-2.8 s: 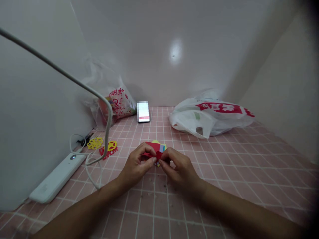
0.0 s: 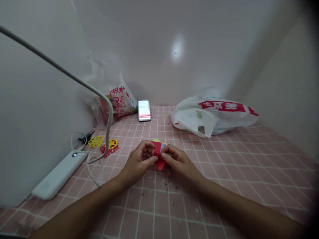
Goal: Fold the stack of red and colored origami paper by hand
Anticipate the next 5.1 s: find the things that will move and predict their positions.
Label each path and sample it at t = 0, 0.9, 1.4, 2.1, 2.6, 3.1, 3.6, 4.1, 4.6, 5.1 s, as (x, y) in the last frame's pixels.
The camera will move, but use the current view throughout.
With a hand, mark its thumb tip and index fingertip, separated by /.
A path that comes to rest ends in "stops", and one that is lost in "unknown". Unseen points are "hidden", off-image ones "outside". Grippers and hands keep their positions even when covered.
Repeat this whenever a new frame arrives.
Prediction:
left hand: (158, 158)/(155, 150) (158, 157)/(157, 158) (156, 158)/(157, 158) (155, 159)/(158, 158) (155, 158)/(157, 156) (156, 158)/(157, 154) (156, 154)/(157, 155) (158, 157)/(157, 160) (159, 157)/(158, 160) (154, 154)/(154, 157)
right hand: (160, 153)/(162, 157) (158, 156)/(161, 162) (158, 161)/(160, 163) (161, 163)/(160, 164) (162, 155)/(160, 159) (157, 161)/(158, 162) (160, 156)/(163, 159) (159, 159)/(162, 161) (158, 159)/(161, 162) (156, 159)/(161, 164)

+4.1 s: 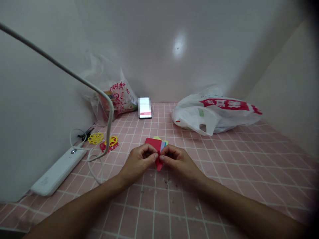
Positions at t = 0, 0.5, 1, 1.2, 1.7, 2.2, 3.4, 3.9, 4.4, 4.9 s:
small folded red origami paper: (159, 162) (159, 164) (156, 162) (157, 163) (156, 159) (153, 151) (157, 157) (157, 161) stops
left hand: (158, 154)/(157, 158) (159, 155)/(159, 158) (155, 152)/(154, 155) (156, 152)/(155, 156) (154, 151)/(153, 153) (149, 149)/(152, 141) (157, 149)/(157, 153) (160, 153)/(157, 157) stops
right hand: (159, 157)/(162, 159) (159, 157)/(162, 160) (157, 156)/(161, 162) (156, 157)/(161, 164) (158, 154)/(161, 166) (153, 166)/(159, 169) (160, 155)/(163, 157) (159, 156)/(160, 159) (160, 152)/(162, 161) (160, 154)/(162, 162)

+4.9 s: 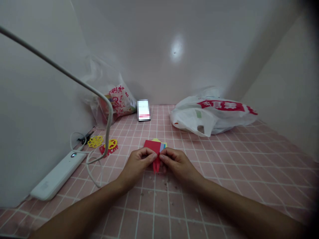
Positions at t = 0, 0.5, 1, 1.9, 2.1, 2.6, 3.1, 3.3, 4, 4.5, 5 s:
small folded red origami paper: (157, 163) (156, 162) (156, 164) (159, 164) (159, 165) (159, 160) (156, 156) (156, 155) (159, 154) (160, 155) (159, 157)
left hand: (158, 154)/(157, 160) (157, 154)/(156, 160) (158, 155)/(156, 160) (162, 162)/(160, 163) (161, 163)/(159, 164) (158, 155)/(155, 151) (155, 157)/(156, 151) (156, 159)/(157, 151) (157, 155)/(158, 155) (159, 159)/(161, 155) (155, 159)/(159, 158)
right hand: (159, 156)/(161, 163) (160, 153)/(162, 163) (159, 156)/(161, 163) (161, 156)/(164, 164) (160, 157)/(163, 164) (163, 153)/(165, 159) (161, 157)/(161, 163) (161, 154)/(159, 156) (160, 154)/(162, 159) (159, 155)/(161, 162) (158, 157)/(158, 164)

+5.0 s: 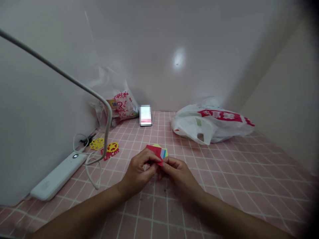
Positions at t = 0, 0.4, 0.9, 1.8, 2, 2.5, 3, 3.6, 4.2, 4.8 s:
left hand: (156, 164)/(160, 163) (157, 160)/(159, 161) (159, 163)/(158, 161) (159, 161)/(155, 158) (159, 162)/(154, 158) (159, 160)/(157, 162) (158, 159)/(156, 166) (159, 160)/(156, 167) (165, 166)/(160, 174) (161, 161)/(158, 163)
right hand: (159, 162)/(159, 169) (159, 162)/(158, 167) (159, 163)/(161, 159) (161, 163)/(161, 163) (162, 160)/(163, 157) (160, 161)/(162, 165) (160, 162)/(162, 166) (159, 162)/(163, 168) (162, 157)/(165, 165) (164, 154)/(168, 161)

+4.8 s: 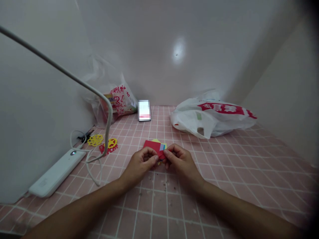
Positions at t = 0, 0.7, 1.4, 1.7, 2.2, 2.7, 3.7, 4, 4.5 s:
small folded red origami paper: (161, 156) (159, 158) (159, 159) (159, 160) (160, 156) (158, 156) (159, 161) (160, 163) (159, 166)
right hand: (163, 149)/(167, 156) (159, 154)/(164, 160) (161, 155)/(163, 162) (160, 155)/(163, 163) (163, 152)/(165, 159) (160, 155)/(162, 156) (159, 155)/(162, 159) (159, 156)/(162, 160) (158, 157)/(160, 161)

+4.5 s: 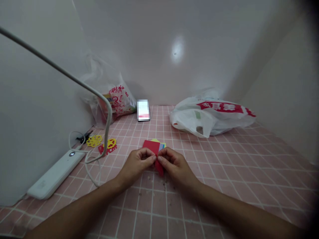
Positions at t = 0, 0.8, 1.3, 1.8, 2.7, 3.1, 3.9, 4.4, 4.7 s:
small folded red origami paper: (159, 165) (158, 166) (157, 166) (159, 164) (160, 164) (159, 166) (159, 164) (157, 161) (154, 157)
left hand: (158, 157)/(155, 160) (158, 159)/(155, 163) (157, 156)/(154, 161) (157, 155)/(156, 160) (159, 158)/(157, 160) (157, 159)/(154, 161) (157, 156)/(154, 160) (158, 155)/(153, 160) (154, 150)/(150, 154)

